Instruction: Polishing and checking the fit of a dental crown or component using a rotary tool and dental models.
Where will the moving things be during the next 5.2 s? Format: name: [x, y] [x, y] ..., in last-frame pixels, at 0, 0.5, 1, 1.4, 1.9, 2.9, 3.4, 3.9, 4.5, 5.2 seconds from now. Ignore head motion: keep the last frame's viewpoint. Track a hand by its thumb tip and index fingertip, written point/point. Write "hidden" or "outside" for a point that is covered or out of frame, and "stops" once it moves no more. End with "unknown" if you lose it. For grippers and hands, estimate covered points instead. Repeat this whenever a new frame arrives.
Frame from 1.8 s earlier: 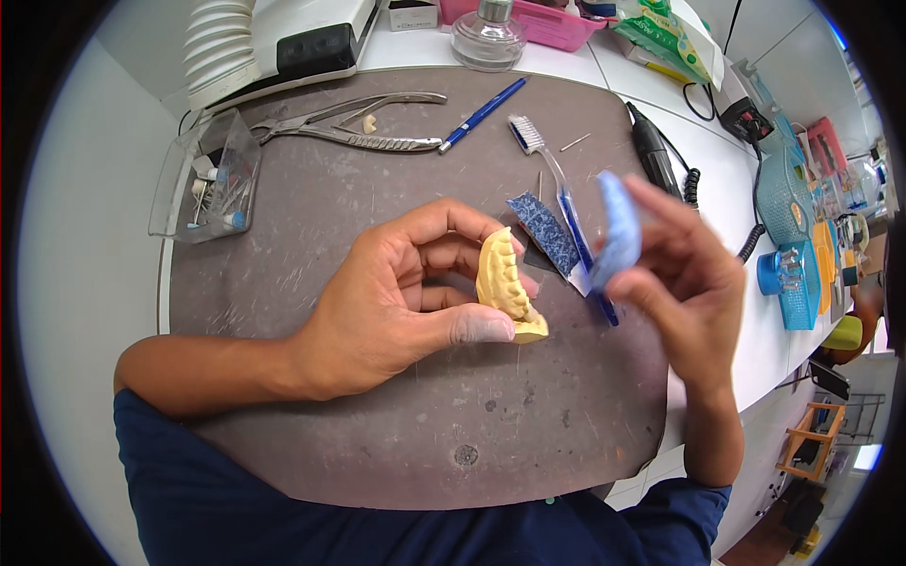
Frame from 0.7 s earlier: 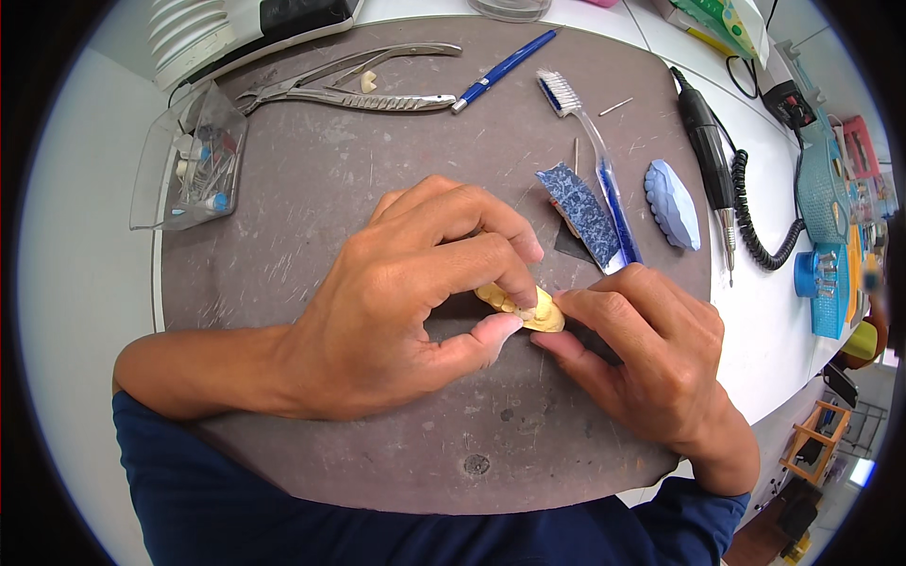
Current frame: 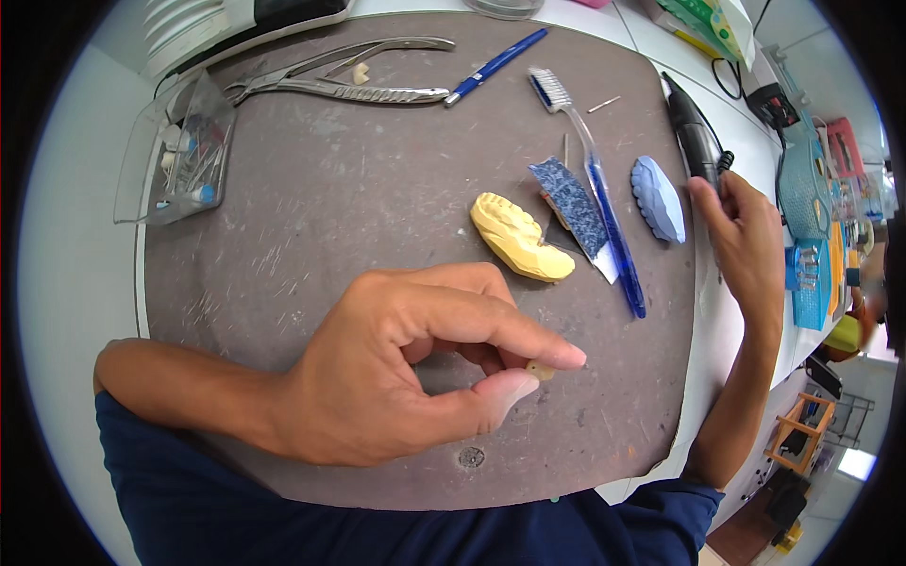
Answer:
small ivory dental crown: [541, 369] [545, 334] [547, 335] [546, 336] [545, 338] [550, 338] [548, 335] [542, 338] stops
black and silver rotary handpiece: [699, 156] [713, 375] [651, 421] [640, 420] [634, 422] [634, 420] [642, 418] [640, 417] [638, 411] [624, 416]
polishing bur with gray tip: [666, 292] [619, 312] [574, 350] [567, 349] [567, 351] [570, 355] [573, 348] [560, 356] [558, 355] [550, 352]
left hand: [510, 393]/[559, 351] [529, 360]/[544, 321] [529, 360]/[545, 319] [532, 359]/[545, 325] [533, 360]/[545, 326] [535, 360]/[548, 333] [536, 359]/[550, 323] [526, 363]/[536, 325] [522, 363]/[535, 330] [526, 368]/[533, 332]
right hand: [697, 175]/[719, 209] [677, 395]/[667, 325] [558, 407]/[605, 370] [552, 410]/[593, 370] [551, 409]/[589, 372] [554, 412]/[595, 372] [558, 406]/[598, 366] [551, 410]/[587, 371] [551, 407]/[588, 369] [547, 409]/[572, 369]

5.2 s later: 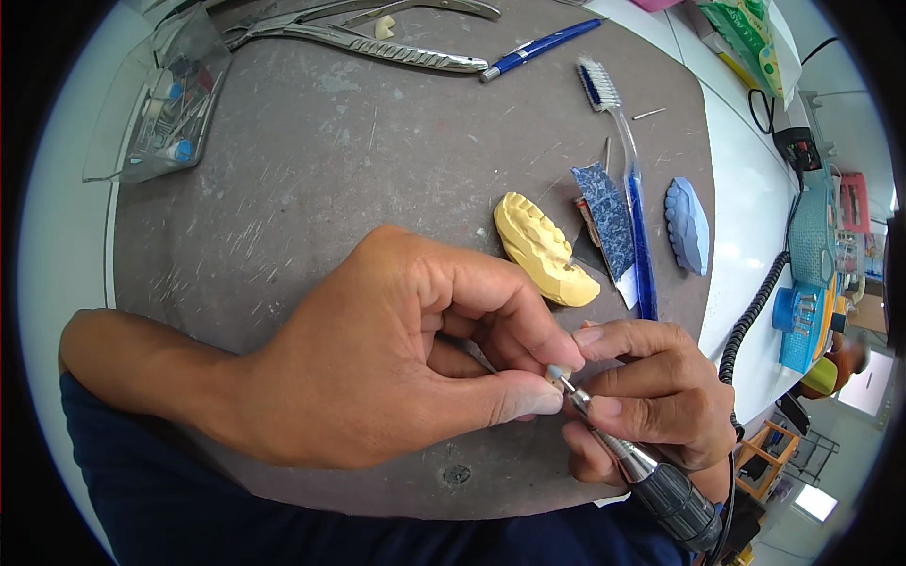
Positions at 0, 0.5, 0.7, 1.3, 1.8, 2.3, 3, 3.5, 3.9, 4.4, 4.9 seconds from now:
black and silver rotary handpiece: [650, 478] [651, 478] [649, 478] [653, 478] [652, 475] [657, 476] [670, 469] [669, 469] [668, 466] [787, 404] [790, 304]
polishing bur with gray tip: [561, 379] [570, 376] [565, 380] [568, 381] [564, 372] [568, 379] [582, 374] [581, 371] [579, 366] [670, 340] hidden
right hand: [550, 439]/[589, 407] [550, 438]/[590, 407] [548, 436]/[587, 406] [548, 433]/[589, 407] [550, 430]/[594, 406] [553, 428]/[601, 408] [559, 422]/[612, 403] [574, 422]/[620, 399] [561, 424]/[611, 399] [769, 354]/[719, 339] [790, 350]/[805, 282]

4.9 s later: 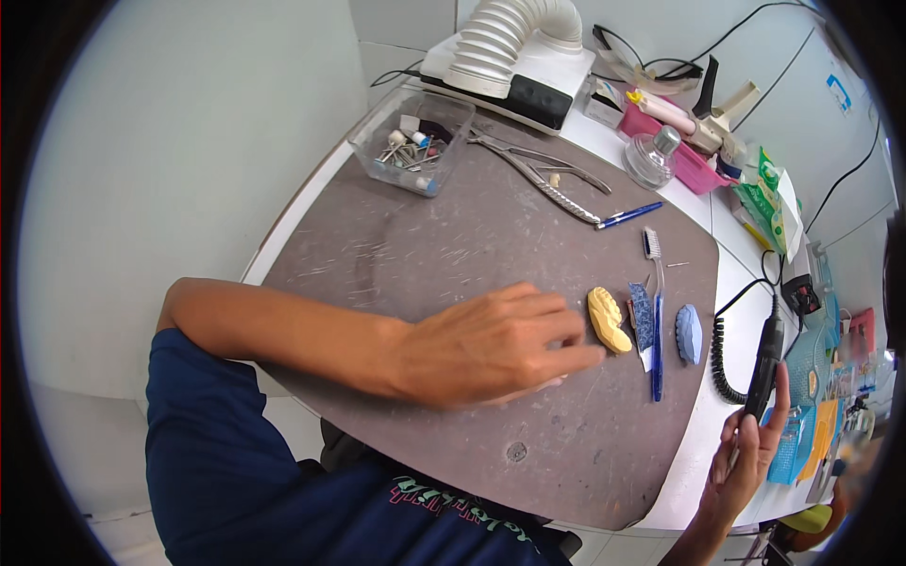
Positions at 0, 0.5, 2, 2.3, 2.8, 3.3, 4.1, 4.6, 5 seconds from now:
black and silver rotary handpiece: [760, 385] [773, 486] [628, 428] [637, 424] [645, 417] [653, 411] [659, 412] [655, 411] [641, 437]
clear plastic container of burs: [411, 143] [411, 143] [411, 143] [424, 148] [411, 172] [413, 185] [429, 204] [418, 200] [399, 186]
left hand: [545, 379]/[597, 358] [716, 477]/[755, 450] [497, 328]/[505, 310] [398, 137]/[402, 124] [380, 183]/[393, 173] [388, 129]/[402, 127] [381, 150]/[386, 149] [389, 145]/[407, 130] [376, 130]/[406, 126]
right hand: [758, 411]/[776, 373] [776, 527]/[802, 480] [616, 430]/[618, 402] [631, 423]/[630, 404] [646, 421]/[647, 403] [656, 411]/[655, 399] [659, 412]/[662, 406] [658, 409]/[661, 403] [620, 438]/[639, 400]

